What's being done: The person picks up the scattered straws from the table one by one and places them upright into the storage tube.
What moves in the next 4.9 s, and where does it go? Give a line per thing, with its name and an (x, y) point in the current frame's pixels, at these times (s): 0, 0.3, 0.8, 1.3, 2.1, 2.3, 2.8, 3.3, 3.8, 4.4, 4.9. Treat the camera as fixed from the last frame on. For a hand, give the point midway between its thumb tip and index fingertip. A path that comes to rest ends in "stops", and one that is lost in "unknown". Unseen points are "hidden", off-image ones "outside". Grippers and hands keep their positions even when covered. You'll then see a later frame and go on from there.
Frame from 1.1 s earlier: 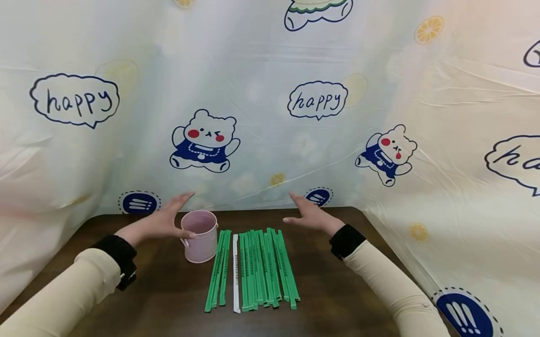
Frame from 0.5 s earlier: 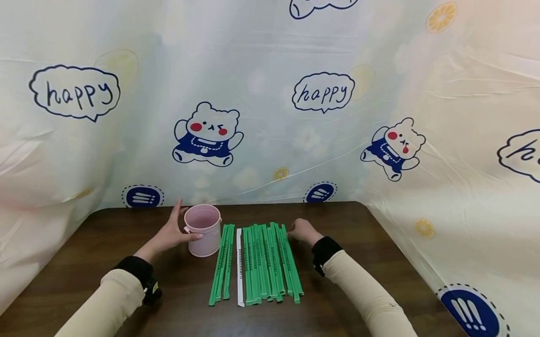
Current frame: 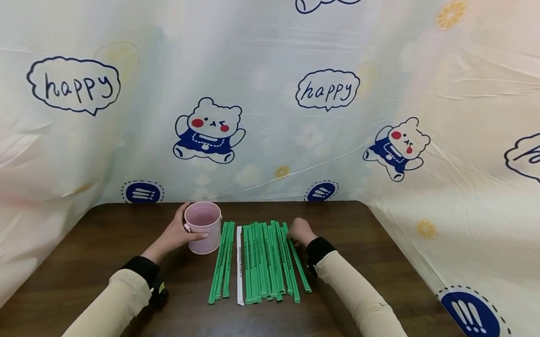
green paper-wrapped straw: (298, 257) (299, 256) (300, 240) (297, 213) (283, 173) (273, 167) (248, 163) (228, 163) (212, 185) (205, 206) (208, 206)
right hand: (283, 236) (281, 236) (290, 218) (289, 189) (276, 152) (266, 146) (243, 143) (223, 142) (204, 165) (197, 190) (198, 190)

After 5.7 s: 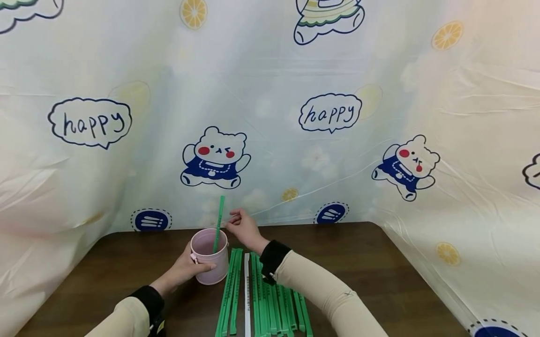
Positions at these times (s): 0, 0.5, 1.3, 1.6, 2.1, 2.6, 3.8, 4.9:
green paper-wrapped straw: (301, 296) (301, 296) (301, 296) (301, 294) (303, 292) (304, 266) (288, 203) (231, 197)
right hand: (217, 218) (266, 225) (287, 265) (286, 267) (287, 264) (290, 238) (284, 181) (226, 178)

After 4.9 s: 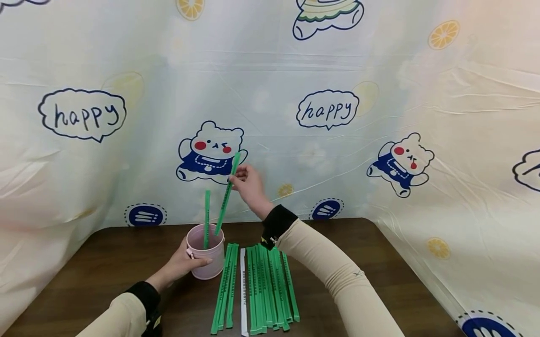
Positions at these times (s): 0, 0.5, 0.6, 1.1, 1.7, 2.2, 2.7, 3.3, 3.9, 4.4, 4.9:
green paper-wrapped straw: (228, 193) (213, 220) (213, 224) (211, 229) stops
green paper-wrapped straw: (289, 281) (289, 281) (289, 281) (289, 281) (289, 281) (289, 281) (289, 281) (289, 281) (289, 280) (293, 280) (297, 272)
right hand: (223, 174) (206, 203) (204, 206) (203, 214) (206, 213) (207, 213) (235, 201) (268, 224) (278, 250) (278, 251) (280, 244)

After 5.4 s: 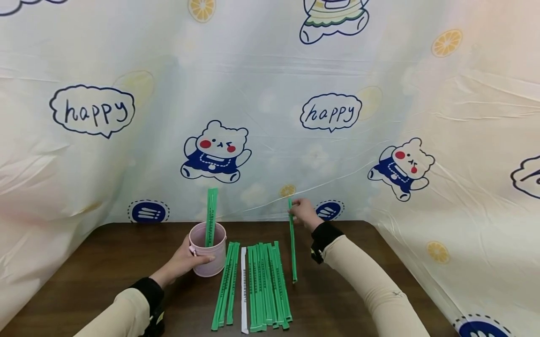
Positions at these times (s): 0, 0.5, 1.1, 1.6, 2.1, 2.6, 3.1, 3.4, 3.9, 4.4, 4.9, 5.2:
green paper-wrapped straw: (293, 241) (274, 192) (230, 187) (221, 215) (216, 225) stops
right hand: (282, 208) (269, 164) (226, 160) (215, 190) (209, 201) (208, 207) (211, 210) (233, 207) (265, 226) (268, 248) stops

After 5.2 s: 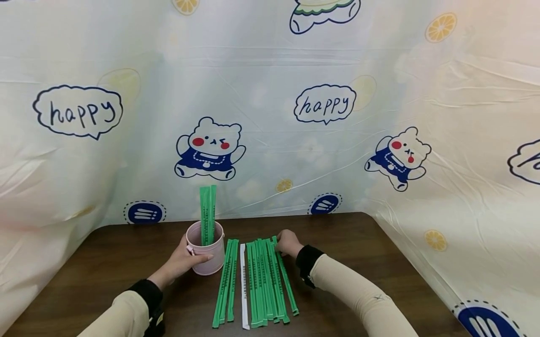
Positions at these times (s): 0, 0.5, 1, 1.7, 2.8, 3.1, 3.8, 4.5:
green paper-wrapped straw: (285, 275) (291, 262) (287, 230) (251, 184) (217, 218) (217, 222) stops
right hand: (267, 245) (272, 231) (275, 198) (248, 156) (211, 194) (211, 200) (218, 203) (267, 234)

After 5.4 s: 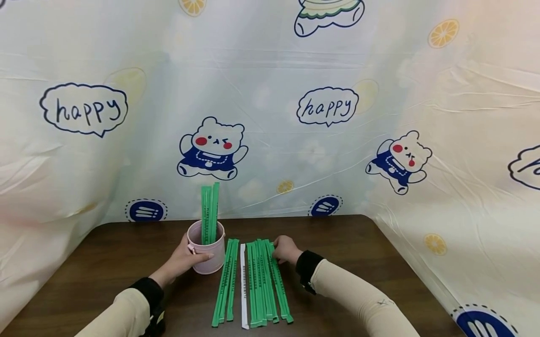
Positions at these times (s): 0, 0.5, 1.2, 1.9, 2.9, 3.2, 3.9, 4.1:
green paper-wrapped straw: (280, 282) (283, 279) (287, 259) (280, 215) (237, 181) (224, 190) (217, 219) (218, 221)
right hand: (265, 252) (269, 253) (275, 228) (275, 188) (234, 154) (219, 163) (212, 194) (212, 198)

